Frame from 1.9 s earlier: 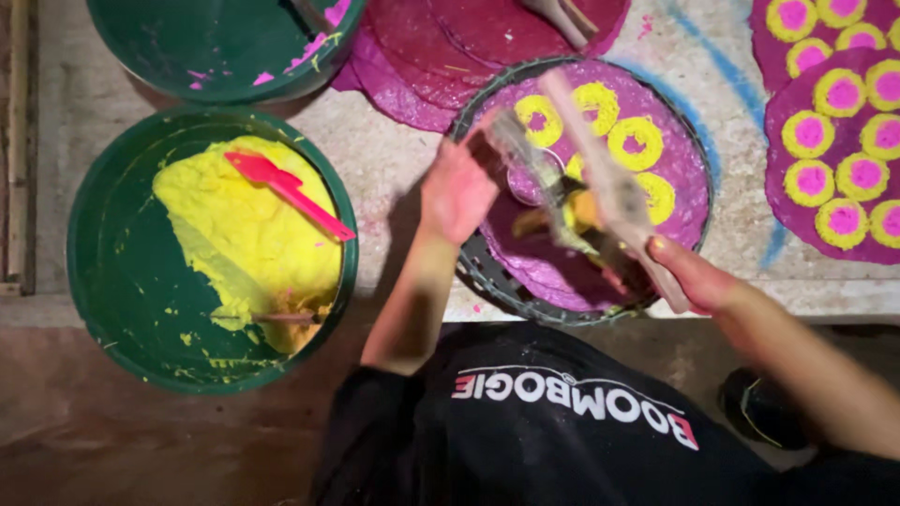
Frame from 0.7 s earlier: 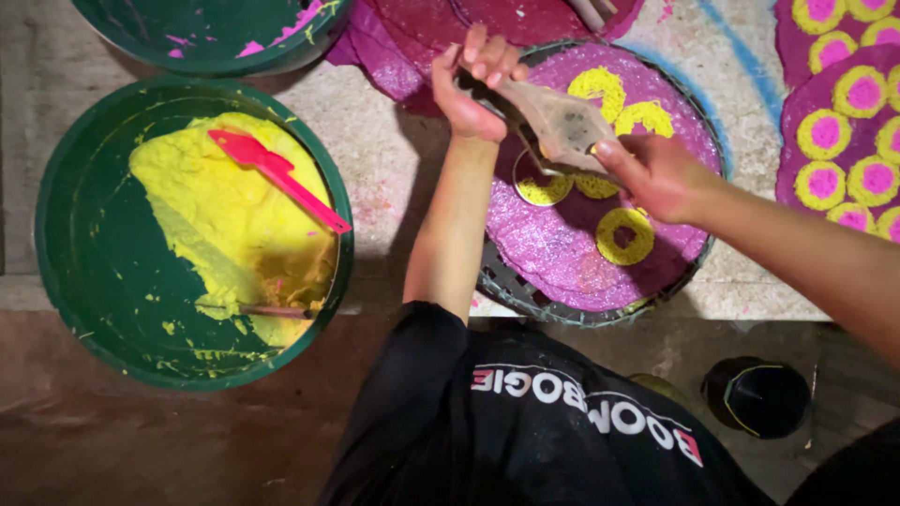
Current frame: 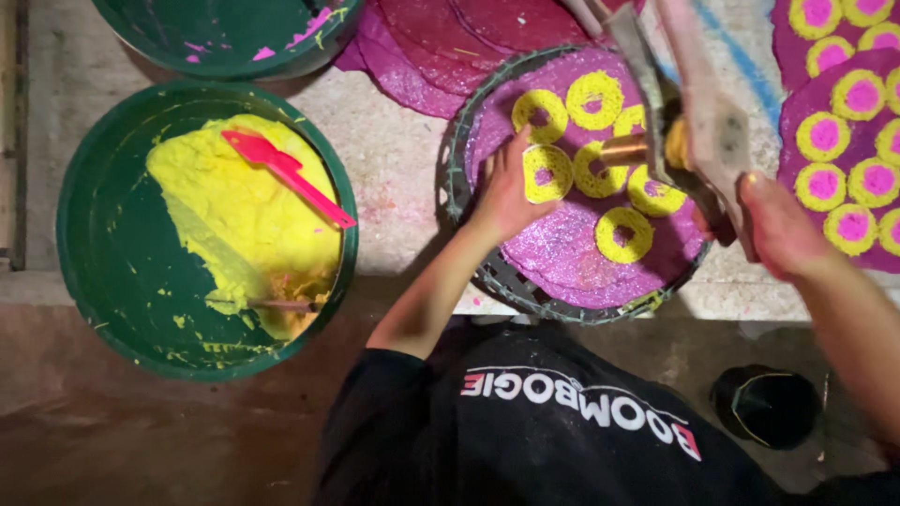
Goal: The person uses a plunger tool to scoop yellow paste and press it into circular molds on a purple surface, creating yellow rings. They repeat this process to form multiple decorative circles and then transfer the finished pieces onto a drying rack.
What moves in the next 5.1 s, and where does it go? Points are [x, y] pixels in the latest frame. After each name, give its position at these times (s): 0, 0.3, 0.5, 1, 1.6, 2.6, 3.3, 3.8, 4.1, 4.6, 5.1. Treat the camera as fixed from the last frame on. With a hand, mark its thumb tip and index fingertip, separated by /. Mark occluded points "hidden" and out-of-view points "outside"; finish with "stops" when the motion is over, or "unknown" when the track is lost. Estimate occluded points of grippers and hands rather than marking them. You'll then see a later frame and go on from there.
wooden press with brass tube and yellow paste: [686, 138] [722, 183] [750, 203] [647, 226] [585, 221] [642, 193] [732, 218] [445, 19] [410, 27] stops
wooden press with brass tube and pink paste: [586, 11] [586, 11] [586, 11] [586, 11] [586, 11] [586, 11] [586, 11] [586, 11] outside outside outside
thin metal ring mold: [544, 174] [550, 177] [559, 206] [566, 233] [566, 233] [566, 233] [501, 216] [409, 280] [391, 276] [378, 299] [378, 299]
left hand: [556, 200]/[524, 128] [559, 206]/[532, 134] [559, 241]/[538, 168] [539, 164]/[564, 125] [482, 136]/[492, 156] [542, 126]/[568, 129] [509, 255]/[489, 169] [430, 300]/[395, 240] [416, 293]/[373, 243] [429, 321]/[435, 262] [413, 333]/[418, 274]
right hand: [747, 175]/[698, 204] [781, 242]/[698, 238] [801, 266]/[712, 254] [695, 248]/[670, 287] [621, 219]/[626, 252] [691, 194]/[700, 215] [753, 265]/[695, 280] [449, 68]/[478, 40] outside outside [483, 362]/[444, 299]

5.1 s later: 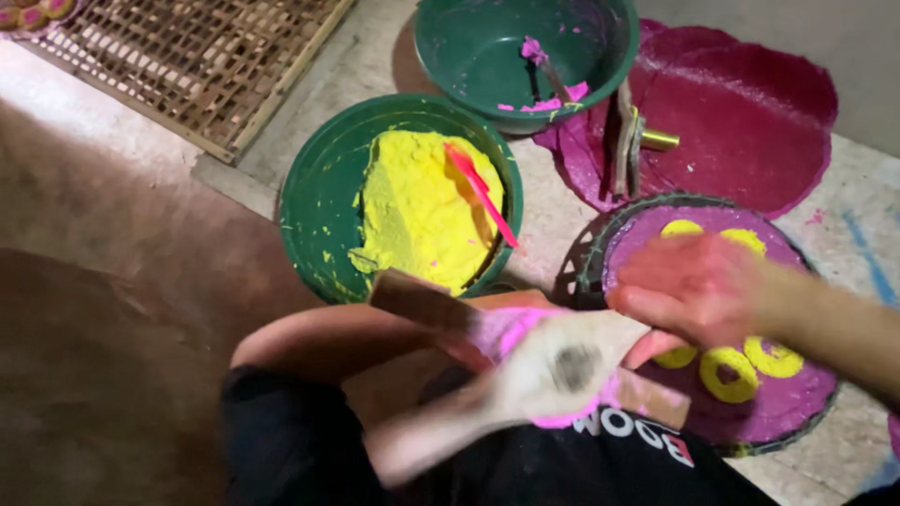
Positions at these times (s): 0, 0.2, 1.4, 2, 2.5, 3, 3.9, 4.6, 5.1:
wooden press with brass tube and pink paste: [548, 363] [505, 417] [361, 141] [362, 131] [304, 126] [284, 115] [354, 120] [364, 175] [302, 174]
wooden-handled knife smeared with pink paste: [550, 74] [550, 74] [542, 73] [517, 159] [458, 137] [434, 139] [443, 150] [463, 186] [472, 102]
left hand: [557, 334]/[590, 290] [519, 383]/[543, 373] [391, 216]/[393, 200] [402, 163]/[414, 113] [397, 159]/[374, 116] [374, 156]/[330, 113] [378, 140]/[384, 122] [420, 194]/[393, 143] [356, 244]/[365, 225]
right hand: [625, 375]/[617, 311] [582, 410]/[591, 385] [559, 96]/[568, 73] [559, 169]/[530, 144] [512, 194]/[467, 133] [504, 204]/[480, 161] [486, 201]/[473, 169] [477, 213]/[431, 180] [563, 117]/[501, 86]

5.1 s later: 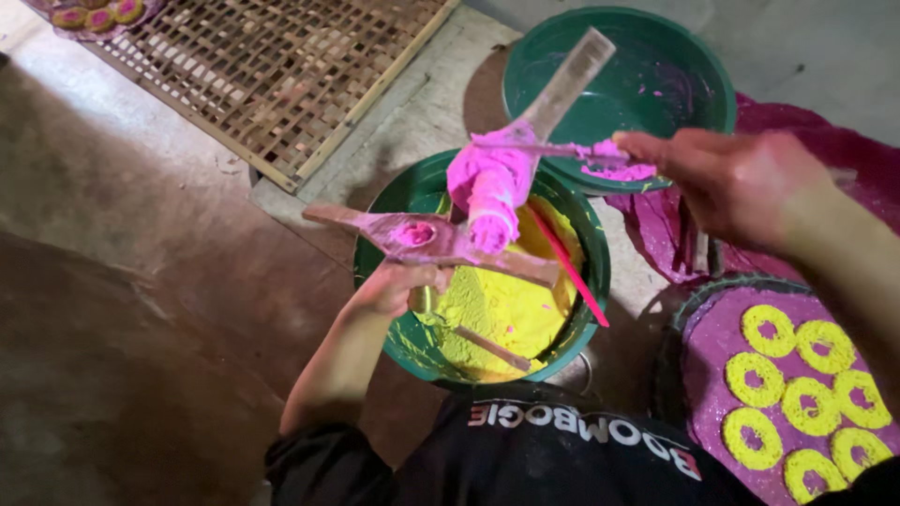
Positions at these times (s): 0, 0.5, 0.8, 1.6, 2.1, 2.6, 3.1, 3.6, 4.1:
wooden press with brass tube and pink paste: [457, 214] [453, 157] [490, 153] [483, 185] [508, 232] [507, 249] [505, 232] [514, 236] [481, 246]
wooden-handled knife smeared with pink paste: [584, 152] [555, 172] [546, 155] [640, 175] [667, 194] [645, 192] [607, 236] [559, 255] [659, 216]
left hand: [440, 277]/[450, 259] [477, 226]/[479, 202] [517, 216]/[520, 215] [460, 247]/[463, 192] [492, 284]/[520, 212] [509, 288]/[509, 219] [501, 260]/[486, 189] [512, 263]/[520, 238] [451, 297]/[467, 265]
right hand: [680, 174]/[623, 140] [590, 215]/[581, 174] [571, 210]/[570, 178] [687, 211]/[656, 199] [726, 210]/[707, 183] [667, 234]/[668, 201] [644, 258]/[624, 226] [602, 294]/[557, 254] [730, 241]/[706, 207]

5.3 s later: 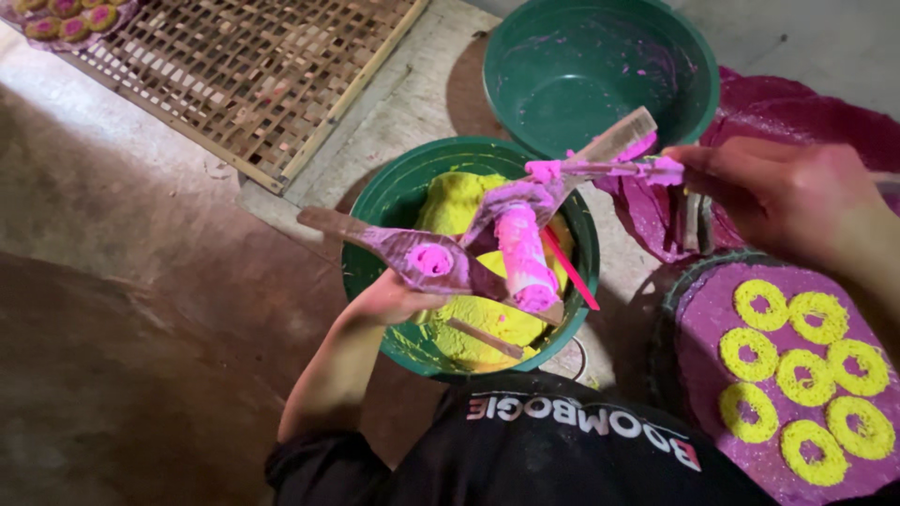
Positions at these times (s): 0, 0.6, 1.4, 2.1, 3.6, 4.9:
wooden press with brass tube and pink paste: [471, 246] [451, 197] [397, 202] [675, 352] [862, 412] [861, 303]
wooden-handled knife smeared with pink paste: [633, 169] [571, 233] [604, 133] [596, 129] stops
left hand: [444, 301]/[455, 278] [466, 212]/[446, 169] [421, 258]/[427, 235] [636, 372]/[641, 339] [783, 270]/[802, 275] [779, 170]/[799, 195]
right hand: [695, 190]/[675, 156] [637, 250]/[607, 225] [610, 158]/[616, 114] [732, 395]/[751, 369] outside outside/[866, 385]

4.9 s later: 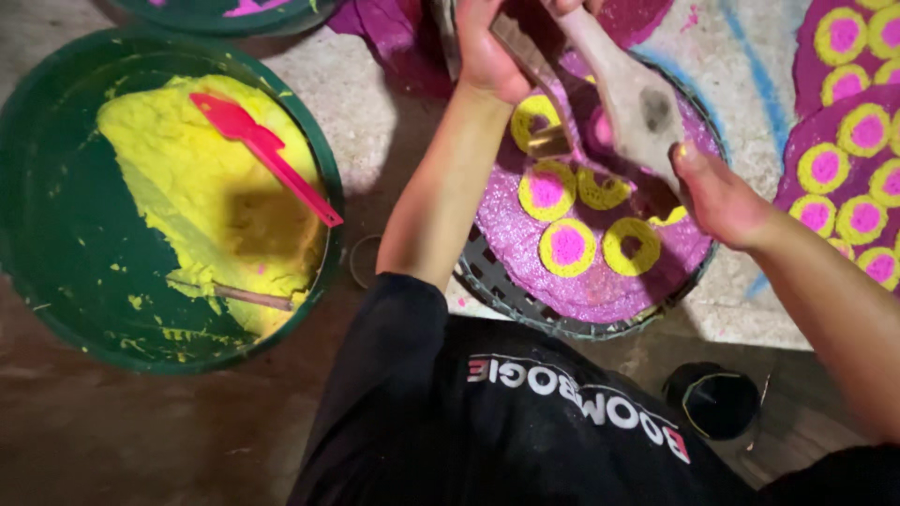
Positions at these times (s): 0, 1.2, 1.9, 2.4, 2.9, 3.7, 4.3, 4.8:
wooden press with brass tube and pink paste: [626, 119] [675, 184] [668, 196] [585, 224] [577, 225] [558, 178] [590, 173] [615, 173]
round dark woven basket tray: [588, 197] [575, 207] [572, 200] [601, 210] stops
round purple mat with yellow rings: [593, 190] [586, 199] [569, 192] [588, 206] stops
left hand: outside/[537, 9] [460, 142]/[460, 108] [439, 211]/[437, 188] [465, 118]/[511, 135] [487, 136]/[506, 156] [462, 76]/[482, 100] [497, 65]/[518, 88] [541, 66]/[551, 91]
right hand: [679, 147]/[646, 183] [699, 262]/[637, 219] [701, 269]/[631, 247] [630, 237]/[610, 282] [621, 250]/[615, 282] [590, 201]/[585, 215] [636, 201]/[624, 236] [650, 197]/[646, 216]

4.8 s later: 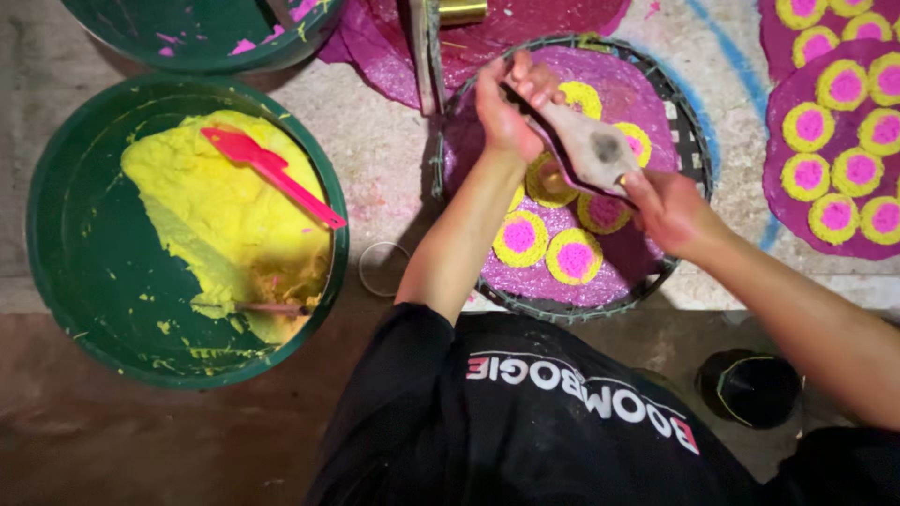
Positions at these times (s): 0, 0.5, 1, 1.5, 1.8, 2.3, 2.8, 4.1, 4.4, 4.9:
wooden press with brass tube and pink paste: [591, 152] [558, 105] [541, 103] [609, 82] [597, 86] [603, 77] outside outside stops
round purple mat with yellow rings: [560, 176] [560, 176] [560, 176] [560, 176] [560, 176] [560, 176] [560, 176] [557, 215] [562, 220] [602, 224]
left hand: [502, 58]/[515, 80] [462, 5]/[476, 25] [450, 15]/[461, 37] outside/[534, 7] outside/[524, 18] [515, 13]/[564, 51] [461, 167]/[460, 138] [454, 192]/[444, 166] [441, 182]/[439, 179] [444, 174]/[438, 169]
right hand: [630, 172]/[632, 192] [603, 133]/[603, 156] [575, 127]/[581, 136] [649, 106]/[651, 121] [628, 108]/[628, 108] [636, 109]/[632, 128] [637, 49]/[652, 65] [645, 215]/[660, 210] [649, 208]/[656, 206] [664, 195]/[665, 188]

